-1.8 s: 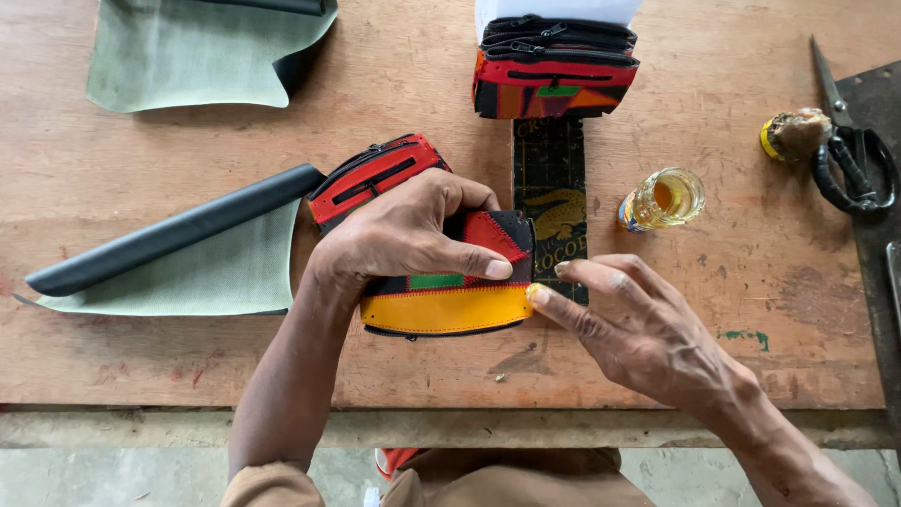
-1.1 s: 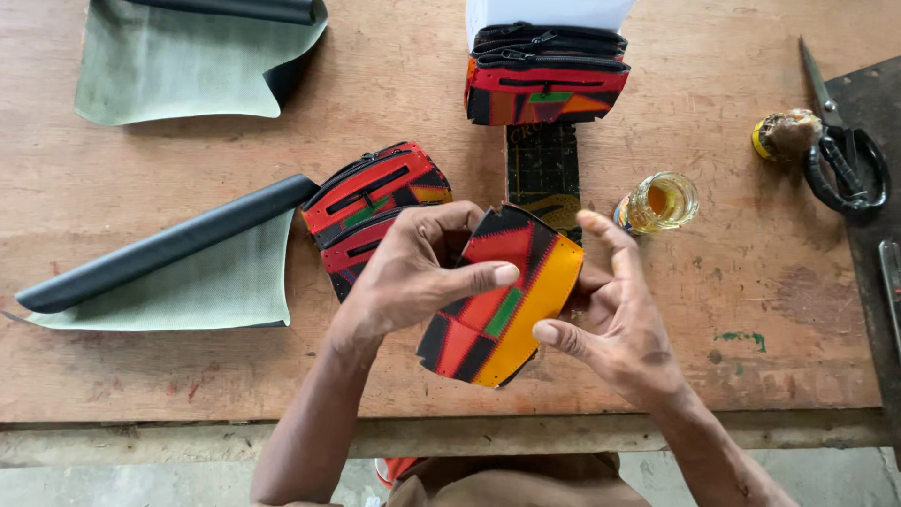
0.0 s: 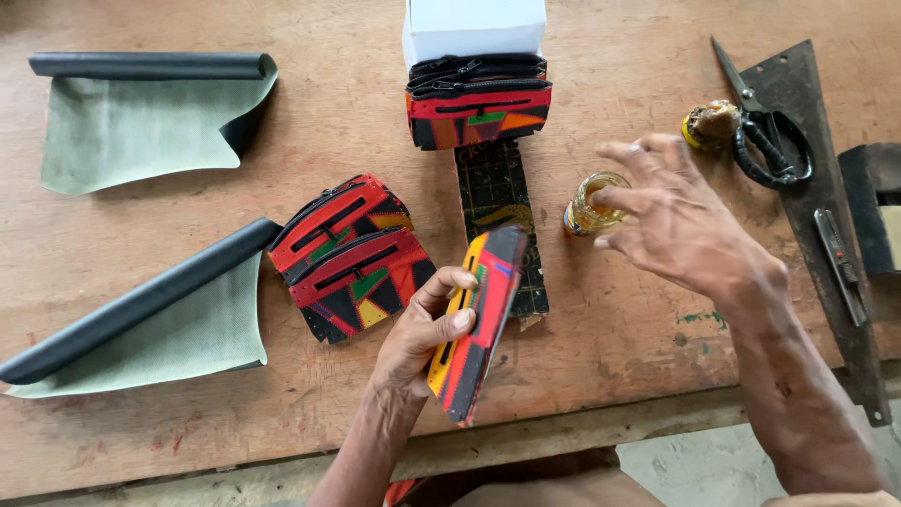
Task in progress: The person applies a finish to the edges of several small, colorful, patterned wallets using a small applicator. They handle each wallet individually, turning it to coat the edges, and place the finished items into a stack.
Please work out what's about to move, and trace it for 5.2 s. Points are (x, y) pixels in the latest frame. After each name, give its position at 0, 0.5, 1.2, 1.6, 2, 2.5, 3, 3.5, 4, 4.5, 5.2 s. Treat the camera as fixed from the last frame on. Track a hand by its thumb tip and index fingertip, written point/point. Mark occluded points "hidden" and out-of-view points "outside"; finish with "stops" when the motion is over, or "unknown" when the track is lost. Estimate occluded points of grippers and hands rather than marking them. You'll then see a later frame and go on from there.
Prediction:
patchwork wallet with yellow band: (477, 323) (471, 329) (468, 332) (463, 328) (464, 330) (465, 309) (476, 300) (480, 303) (463, 278) (454, 265) (457, 274)
left hand: (466, 316)/(470, 281) (465, 316)/(472, 280) (464, 320)/(469, 281) (461, 319)/(464, 280) (462, 318)/(467, 279) (462, 313)/(478, 278) (473, 314)/(482, 275) (477, 321)/(487, 275) (462, 291)/(468, 255) (456, 282)/(456, 243) (457, 292)/(462, 249)
right hand: (601, 246)/(603, 201) (640, 281)/(688, 198) (525, 332)/(498, 268) (525, 355)/(491, 325) (510, 358)/(498, 282) (620, 259)/(615, 209) (628, 259)/(633, 214) (561, 367)/(554, 226) (517, 383)/(486, 289) (511, 360)/(492, 306) (507, 368)/(460, 359)

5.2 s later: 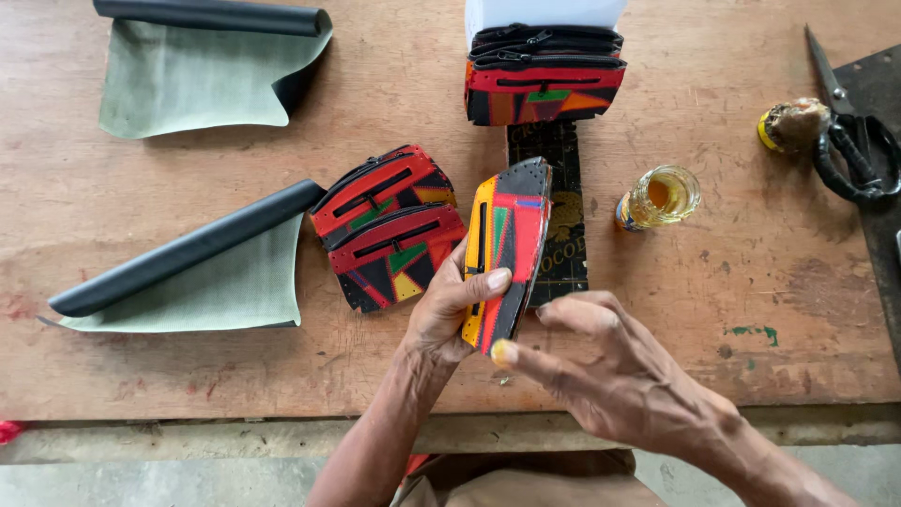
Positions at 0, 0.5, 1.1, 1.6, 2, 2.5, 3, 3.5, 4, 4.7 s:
patchwork wallet with yellow band: (507, 256) (511, 266) (512, 268) (516, 291) (508, 290) (504, 278) (504, 270) (499, 251) (500, 237) (487, 230)
left hand: (506, 275)/(514, 230) (504, 282)/(516, 232) (505, 283)/(517, 236) (514, 304)/(521, 233) (510, 310)/(507, 218) (511, 297)/(502, 207) (510, 287)/(499, 198) (507, 270)/(492, 183) (506, 257)/(488, 171) (498, 244)/(470, 165)
right hand: (549, 360)/(507, 346) (562, 325)/(563, 272) (543, 347)/(513, 319) (577, 301)/(589, 232) (597, 293)/(598, 230) (576, 338)/(567, 268) (574, 350)/(543, 311) (574, 334)/(559, 277) (569, 351)/(534, 311) (581, 355)/(531, 327)

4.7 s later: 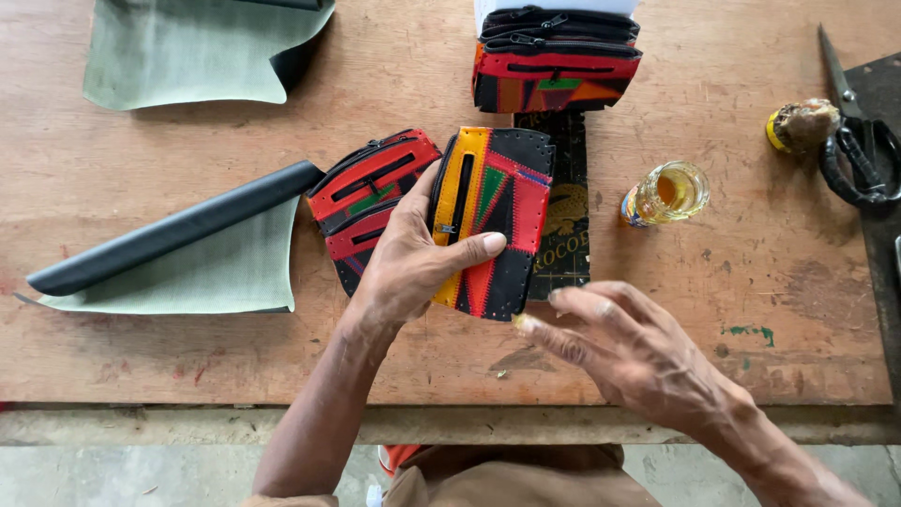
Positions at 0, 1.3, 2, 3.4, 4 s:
patchwork wallet with yellow band: (491, 223) (484, 303) hidden (486, 257) (480, 247)
left hand: (504, 238)/(476, 154) (464, 357)/(466, 310) unknown
right hand: (580, 353)/(533, 323) (745, 288)/(805, 213) (608, 387)/(602, 291) (577, 363)/(555, 327) (563, 384)/(539, 357)

